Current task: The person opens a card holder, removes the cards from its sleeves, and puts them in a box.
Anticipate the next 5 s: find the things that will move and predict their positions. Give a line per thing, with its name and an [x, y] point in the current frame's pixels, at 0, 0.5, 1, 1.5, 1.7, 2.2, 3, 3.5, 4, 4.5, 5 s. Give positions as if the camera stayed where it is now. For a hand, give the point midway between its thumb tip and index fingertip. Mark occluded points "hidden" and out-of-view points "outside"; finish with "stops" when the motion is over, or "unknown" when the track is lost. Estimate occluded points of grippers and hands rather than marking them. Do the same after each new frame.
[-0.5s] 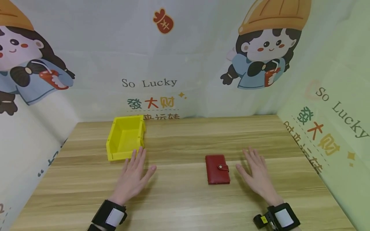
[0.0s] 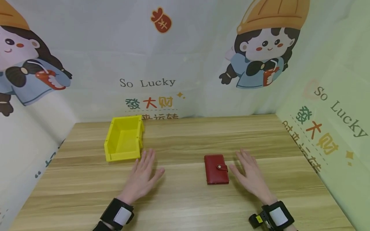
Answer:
red card holder: [216, 169] [216, 169] [216, 169] [213, 170] [208, 172] [198, 176] [193, 177] stops
right hand: [226, 156] [217, 157] [214, 159] [208, 161] [202, 163] [194, 164] [190, 174] [191, 171] [192, 171] [195, 170] [207, 169]

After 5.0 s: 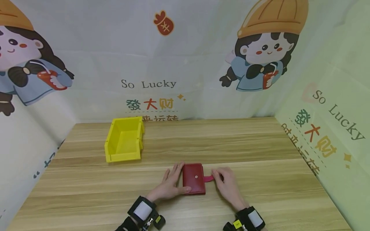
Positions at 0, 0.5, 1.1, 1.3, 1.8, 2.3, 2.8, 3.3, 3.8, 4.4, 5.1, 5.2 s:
red card holder: [194, 179] [194, 179] [194, 179] [193, 179] [193, 178] [192, 177] [190, 179] [186, 179] [184, 179] stops
right hand: [207, 171] [210, 172] [196, 172] [194, 171] [196, 171] [192, 168] [184, 170] [185, 174] [192, 170] stops

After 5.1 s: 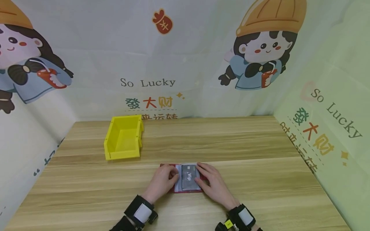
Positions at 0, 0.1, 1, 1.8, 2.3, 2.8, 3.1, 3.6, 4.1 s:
black VIP card: [189, 177] [189, 177] [189, 177] [187, 178] [183, 177] [176, 176] [172, 173] [147, 150] [126, 135]
left hand: [175, 171] [176, 170] [177, 172] [177, 172] [175, 172] [169, 168] [166, 166] [141, 145] [120, 130]

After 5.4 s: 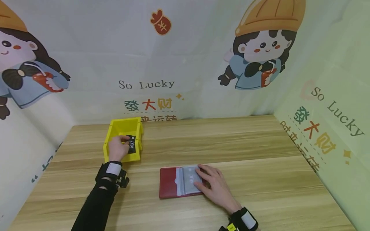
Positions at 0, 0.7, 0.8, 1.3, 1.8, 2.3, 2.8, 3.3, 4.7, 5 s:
left hand: [129, 138] [131, 144] [131, 144] [131, 138] [170, 169] [168, 175] [168, 174] [166, 165] [176, 172] [177, 172]

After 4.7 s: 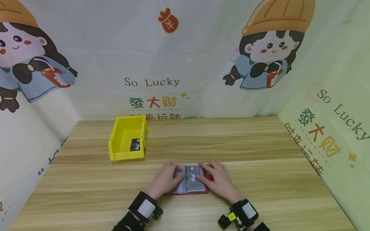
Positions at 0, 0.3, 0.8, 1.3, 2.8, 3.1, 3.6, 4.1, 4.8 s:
black VIP card: [193, 178] [193, 178] [193, 178] [193, 178] [191, 178] [188, 178] [184, 178] [178, 175] [161, 159]
left hand: [179, 170] [180, 170] [181, 170] [181, 171] [180, 173] [178, 173] [175, 171] [171, 167] [155, 151]

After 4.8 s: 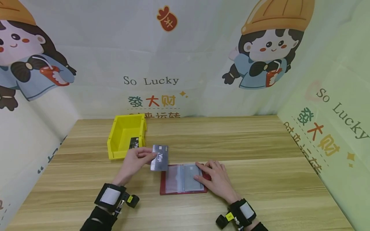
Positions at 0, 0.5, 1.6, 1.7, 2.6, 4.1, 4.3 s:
black VIP card: [160, 158] [150, 150] [132, 136] [131, 136] [133, 138] [134, 142] [135, 142]
left hand: [153, 150] [144, 143] [127, 130] [126, 130] [128, 132] [134, 142] [132, 137]

